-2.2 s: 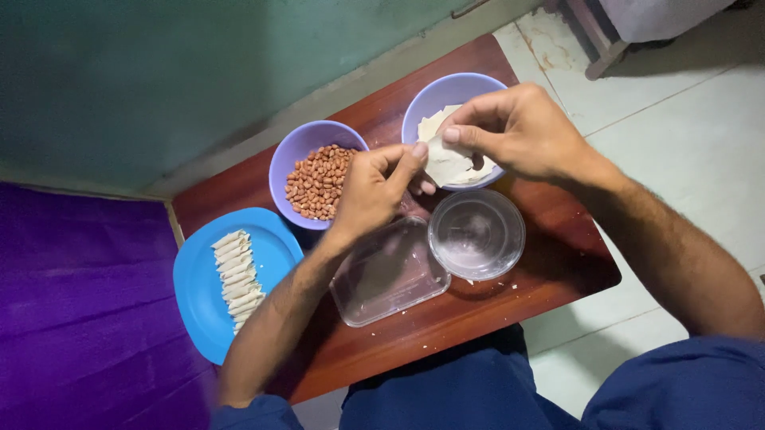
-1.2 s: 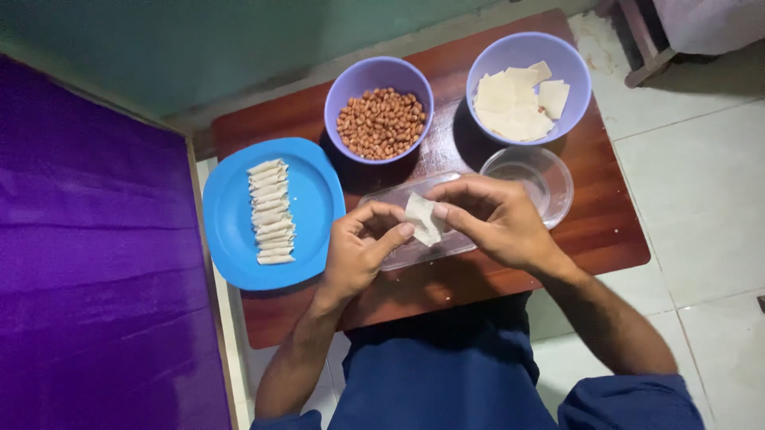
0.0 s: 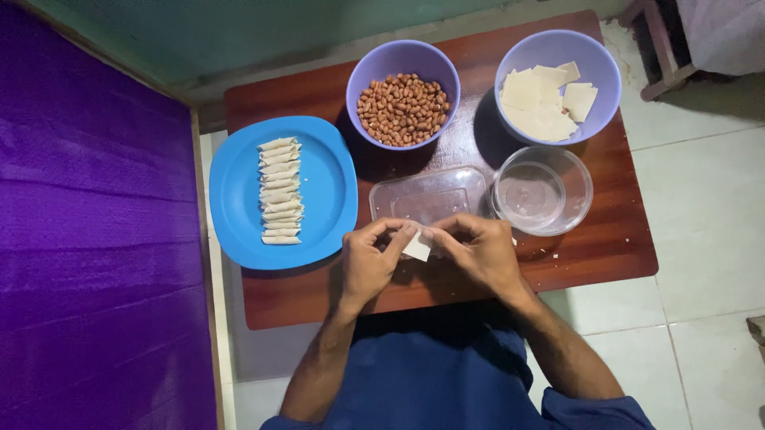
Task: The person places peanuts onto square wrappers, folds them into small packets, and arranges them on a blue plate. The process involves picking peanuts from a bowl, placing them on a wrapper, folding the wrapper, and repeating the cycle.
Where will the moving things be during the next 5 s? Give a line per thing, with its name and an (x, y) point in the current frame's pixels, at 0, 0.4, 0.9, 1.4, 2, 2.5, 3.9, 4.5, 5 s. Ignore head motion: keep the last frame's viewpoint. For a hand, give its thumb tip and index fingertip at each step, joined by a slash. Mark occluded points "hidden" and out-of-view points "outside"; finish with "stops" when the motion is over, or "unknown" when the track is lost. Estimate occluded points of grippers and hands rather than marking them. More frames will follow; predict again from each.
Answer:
square pastry wrapper: (417, 244) (419, 216) stops
left hand: (419, 228)/(419, 228) (421, 230)/(414, 211) (422, 241)/(416, 231) (418, 235)/(411, 226) (418, 231)/(412, 223) (417, 230)/(412, 222) (364, 110)/(361, 97) (400, 82)/(403, 78) (403, 84)/(405, 83)
right hand: (425, 232)/(426, 229) (450, 221)/(445, 205) (447, 107)/(447, 111) (431, 99)/(436, 102) (416, 77)/(424, 82) (403, 76)/(391, 85) (422, 78)/(422, 76) (422, 64)/(420, 68) (444, 64)/(440, 73)

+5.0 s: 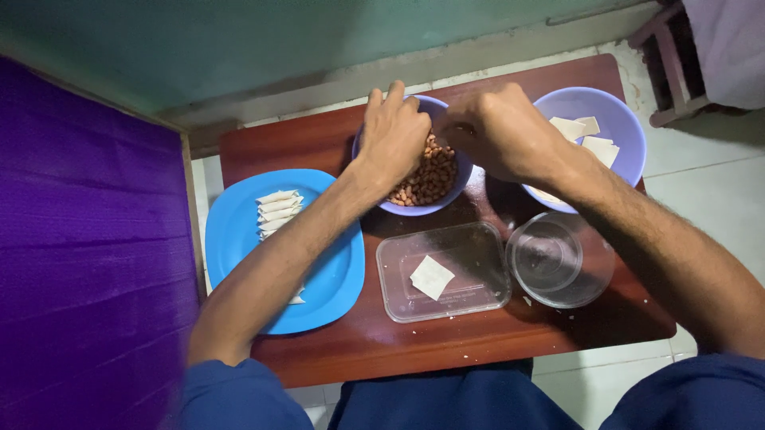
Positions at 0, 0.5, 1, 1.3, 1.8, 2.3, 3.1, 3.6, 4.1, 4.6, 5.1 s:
pinch of peanuts: hidden (422, 144) (439, 209) hidden hidden hidden hidden hidden hidden hidden hidden
left hand: (410, 135)/(413, 134) (418, 152)/(424, 152) (438, 213)/(437, 217) (442, 301)/(440, 291) (438, 313)/(429, 302) (429, 309)/(426, 304) (428, 307)/(426, 302) (419, 305)/(426, 299) (429, 306)/(425, 300) stops
right hand: (459, 131)/(454, 141) (434, 151)/(417, 135) (456, 209)/(446, 205) (476, 287)/(465, 283) (444, 303)/(436, 299) (449, 304)/(435, 301) (437, 307)/(435, 302) (439, 306)/(433, 296) stops

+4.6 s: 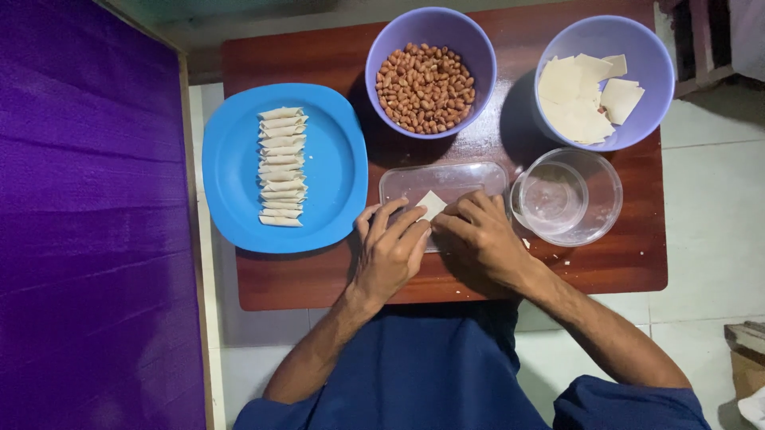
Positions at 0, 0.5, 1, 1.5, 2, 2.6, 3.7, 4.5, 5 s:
square pastry wrapper: (430, 207) (431, 206) (432, 205) (430, 204) (432, 203) (436, 202) (432, 198) (433, 194) (433, 191)
left hand: (430, 229)/(426, 228) (431, 229)/(428, 227) (428, 224)/(427, 224) (429, 225)/(427, 223) (427, 221)/(426, 220) (430, 220)/(430, 218) (427, 214)/(426, 212) (427, 208)/(426, 207) (426, 203)/(427, 201)
right hand: (445, 235)/(435, 224) (442, 235)/(434, 224) (445, 233)/(438, 225) (440, 226)/(431, 217) (442, 226)/(435, 220) (436, 227)/(432, 216) (439, 220)/(432, 212) (439, 217)/(432, 203) (441, 208)/(431, 198)

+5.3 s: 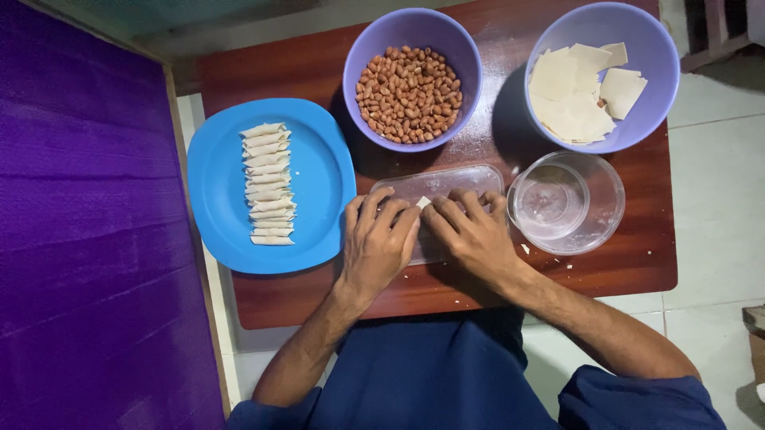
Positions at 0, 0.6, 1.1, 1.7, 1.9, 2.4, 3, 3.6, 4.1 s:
square pastry wrapper: (423, 204) (422, 202) (423, 201) (421, 206) (417, 207) (425, 233) (437, 228) stops
left hand: (417, 216)/(416, 214) (418, 215)/(418, 212) (418, 210)/(416, 210) (420, 212)/(418, 205) (422, 223)/(416, 221) (430, 241)/(433, 224) (434, 230)/(440, 222) (440, 234)/(447, 229) (442, 244)/(449, 243)
right hand: (435, 218)/(427, 211) (436, 215)/(428, 209) (437, 211)/(427, 207) (437, 211)/(426, 205) (434, 214)/(430, 209) (444, 248)/(437, 235) (515, 248)/(551, 215) (512, 256)/(538, 236) (460, 264)/(472, 265)

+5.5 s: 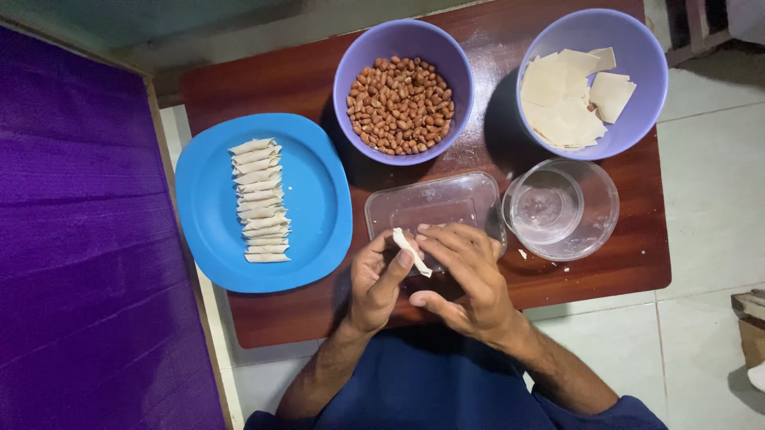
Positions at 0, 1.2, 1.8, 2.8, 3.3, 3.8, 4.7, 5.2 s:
left hand: (407, 254)/(416, 254) (399, 256)/(408, 258) (415, 258)/(428, 254) (424, 257)/(431, 246) (425, 258)/(430, 246) (432, 270)/(424, 242) (432, 268)/(421, 241) (429, 266)/(415, 238)
right hand: (405, 297)/(417, 238) (405, 307)/(418, 244) (419, 317)/(449, 252) (430, 291)/(441, 267) (430, 267)/(433, 264) (428, 265)/(443, 256) (436, 265)/(464, 246) (436, 269)/(456, 247)

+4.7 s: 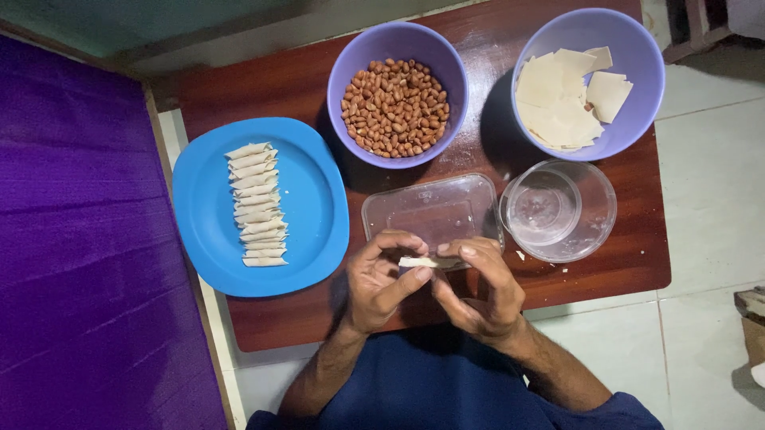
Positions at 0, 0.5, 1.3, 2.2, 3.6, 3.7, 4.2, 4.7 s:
square pastry wrapper: (420, 262) (417, 261) (312, 280) (238, 262) (260, 256) (260, 256) (260, 256) hidden
left hand: (429, 271)/(417, 245) (426, 270)/(412, 242) (310, 287)/(295, 275) (223, 256)/(221, 254) (266, 263)/(267, 263) (297, 267)/(269, 285) (454, 223)/(424, 225) (545, 103)/(553, 86)
right hand: (432, 269)/(460, 250) (431, 274)/(451, 251) (329, 291)/(331, 288) (252, 258)/(250, 256) (308, 288)/(305, 288) (347, 293)/(341, 276) (598, 145)/(599, 122) (576, 132)/(585, 107)

